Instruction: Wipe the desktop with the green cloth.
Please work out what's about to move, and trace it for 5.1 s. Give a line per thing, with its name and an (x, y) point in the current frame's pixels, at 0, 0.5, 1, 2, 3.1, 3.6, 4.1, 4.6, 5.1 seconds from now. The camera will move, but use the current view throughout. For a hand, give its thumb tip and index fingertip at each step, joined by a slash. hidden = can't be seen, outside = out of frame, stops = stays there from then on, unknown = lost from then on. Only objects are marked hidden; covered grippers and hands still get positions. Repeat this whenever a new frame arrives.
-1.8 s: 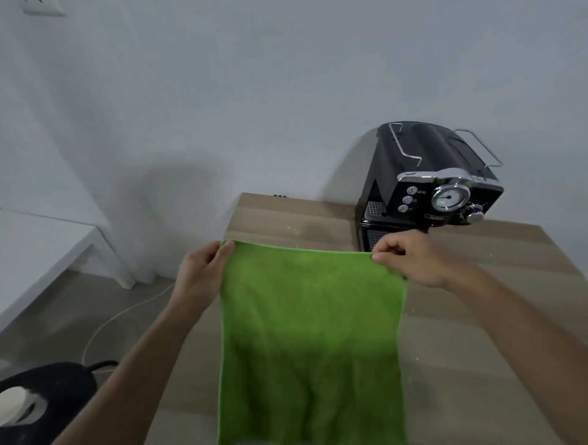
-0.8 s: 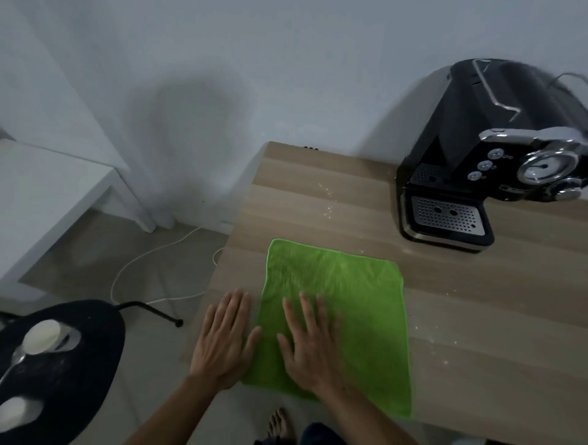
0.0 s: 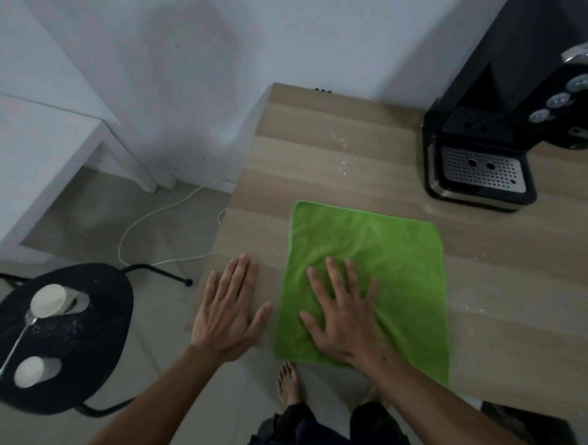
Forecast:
green cloth: (366, 289) (349, 276) (340, 277) (352, 264) (374, 217) (368, 203) (367, 195) (360, 173) (356, 141)
left hand: (268, 299)/(251, 264) (275, 292)/(257, 251) (275, 290)/(257, 251) (290, 273)/(272, 233) (299, 225)/(282, 192) (302, 203)/(284, 175) (310, 177)/(293, 147) (313, 168)/(297, 138) (317, 147)/(301, 119)
right hand: (300, 311)/(312, 269) (291, 307)/(306, 262) (287, 309)/(302, 264) (291, 276)/(313, 243) (326, 226)/(345, 199) (320, 213)/(339, 189) (320, 209)/(336, 183) (316, 186)/(327, 163) (320, 151)/(326, 127)

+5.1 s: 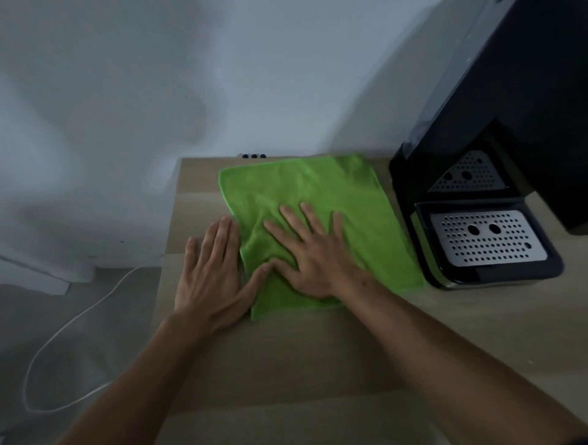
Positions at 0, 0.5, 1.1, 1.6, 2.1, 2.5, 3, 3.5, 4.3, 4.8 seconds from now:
green cloth: (316, 231) (317, 202) (338, 196) (324, 196) (340, 216) (364, 244) (372, 275) (376, 322) outside outside
left hand: (264, 264)/(230, 217) (267, 248)/(235, 201) (270, 238)/(239, 194) (269, 234)/(238, 191) (265, 234)/(238, 194) (264, 256)/(241, 215) (271, 311)/(246, 258) (280, 391)/(249, 321) outside/(261, 403) outside
right hand: (270, 258)/(269, 217) (265, 214)/(266, 181) (299, 196)/(315, 165) (261, 197)/(271, 162) (281, 229)/(298, 190) (325, 255)/(350, 215) (323, 289)/(347, 242) (314, 335)/(341, 284) outside/(369, 403) outside

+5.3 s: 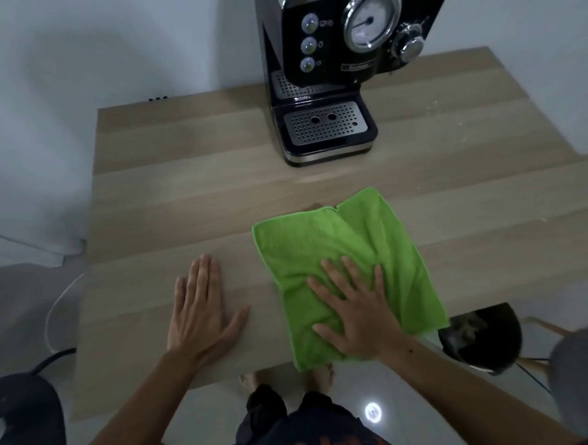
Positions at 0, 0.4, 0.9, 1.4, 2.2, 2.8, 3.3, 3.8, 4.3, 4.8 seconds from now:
green cloth: (348, 273) (351, 267) (329, 211) (335, 203) (382, 220) (405, 256) (448, 250) (454, 208) (430, 181) (457, 168)
left hand: (245, 305)/(213, 261) (266, 295)/(239, 247) (269, 265)/(254, 221) (275, 255)/(252, 221) (303, 265)/(265, 230) (317, 284)/(290, 238) (346, 280)/(323, 231) (361, 258)/(334, 213) (378, 214)/(344, 189) (379, 217)/(347, 185)
right hand: (312, 322)/(312, 274) (305, 303)/(307, 261) (286, 231)/(284, 195) (295, 221)/(295, 187) (329, 236)/(339, 205) (363, 286)/(363, 247) (410, 276)/(414, 237) (401, 216)/(413, 184) (384, 205)/(374, 176) (410, 185)/(414, 157)

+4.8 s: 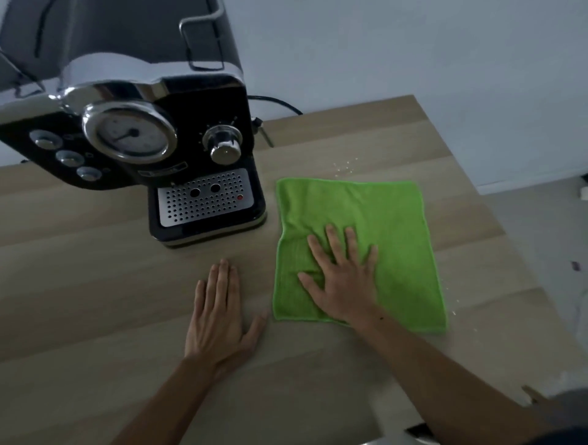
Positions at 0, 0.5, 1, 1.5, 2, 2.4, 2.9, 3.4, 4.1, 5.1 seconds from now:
green cloth: (356, 250) (367, 338) (412, 340) (509, 322) (509, 296) (467, 299) (444, 277) (446, 245) (397, 190) (324, 182)
left hand: (262, 312)/(231, 268) (273, 341)/(255, 286) (277, 350)/(266, 292) (372, 346)/(353, 288) (372, 339)/(352, 280) (357, 324)/(343, 270) (355, 325)/(344, 269) (357, 323)/(337, 264) (358, 307)/(331, 251) (324, 280)/(270, 234)
right hand: (301, 271)/(313, 232) (303, 353)/(323, 307) (368, 378)/(371, 323) (468, 339)/(478, 295) (467, 301)/(480, 258) (414, 309)/(420, 261) (392, 290)/(403, 246) (393, 258)/(399, 219) (352, 204)/(359, 171) (283, 211)/(279, 175)

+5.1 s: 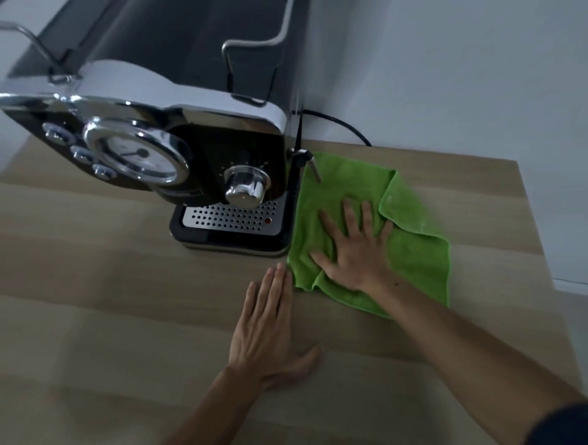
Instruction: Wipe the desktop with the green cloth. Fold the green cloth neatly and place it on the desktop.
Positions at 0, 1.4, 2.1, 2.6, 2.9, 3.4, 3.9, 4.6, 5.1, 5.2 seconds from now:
green cloth: (367, 234) (476, 195) (389, 243) (486, 267) (395, 311) (358, 346) (365, 362) hidden outside (200, 404)
left hand: (324, 348)/(286, 271) (314, 319)/(277, 268) (314, 321)/(277, 269) (314, 318)/(280, 266) (297, 301)/(278, 263) (318, 245)/(335, 213) (306, 253)/(309, 244) unknown
right hand: (310, 251)/(321, 208) (430, 191)/(449, 161) (335, 263)/(348, 219) (431, 256)/(460, 225) (326, 320)/(352, 272) (415, 298)/(434, 274) (458, 308)/(449, 291) unknown

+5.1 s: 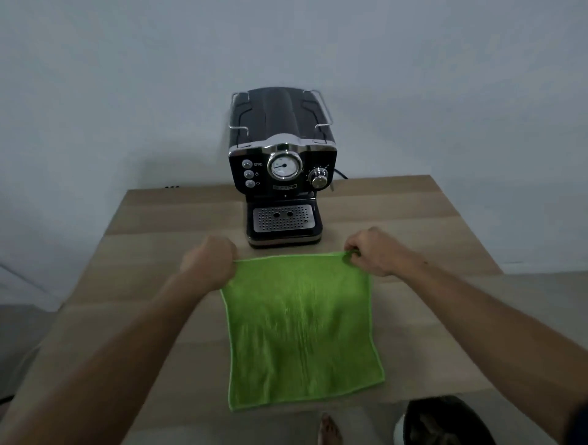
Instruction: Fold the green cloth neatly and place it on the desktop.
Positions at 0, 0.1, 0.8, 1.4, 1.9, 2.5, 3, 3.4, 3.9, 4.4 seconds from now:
green cloth: (301, 326) (302, 314) (300, 331) (300, 334) (300, 336) (301, 337) (303, 336) (293, 340) (318, 340) (329, 345)
left hand: (228, 264)/(232, 265) (233, 260)/(240, 260) (240, 354)/(241, 357) (243, 364)/(240, 368) (263, 359)/(260, 338) (268, 349)/(244, 311) (236, 315)/(238, 314) (225, 313)/(227, 313) (331, 292)/(328, 292) (342, 304)/(346, 297)
right hand: (352, 254)/(346, 252) (349, 252)/(341, 249) (371, 340)/(369, 344) (367, 360)/(369, 363) (343, 347)/(345, 332) (323, 348)/(335, 302) (227, 399)/(247, 379) (224, 370)/(233, 366) (335, 350)/(339, 362) (365, 350)/(362, 360)

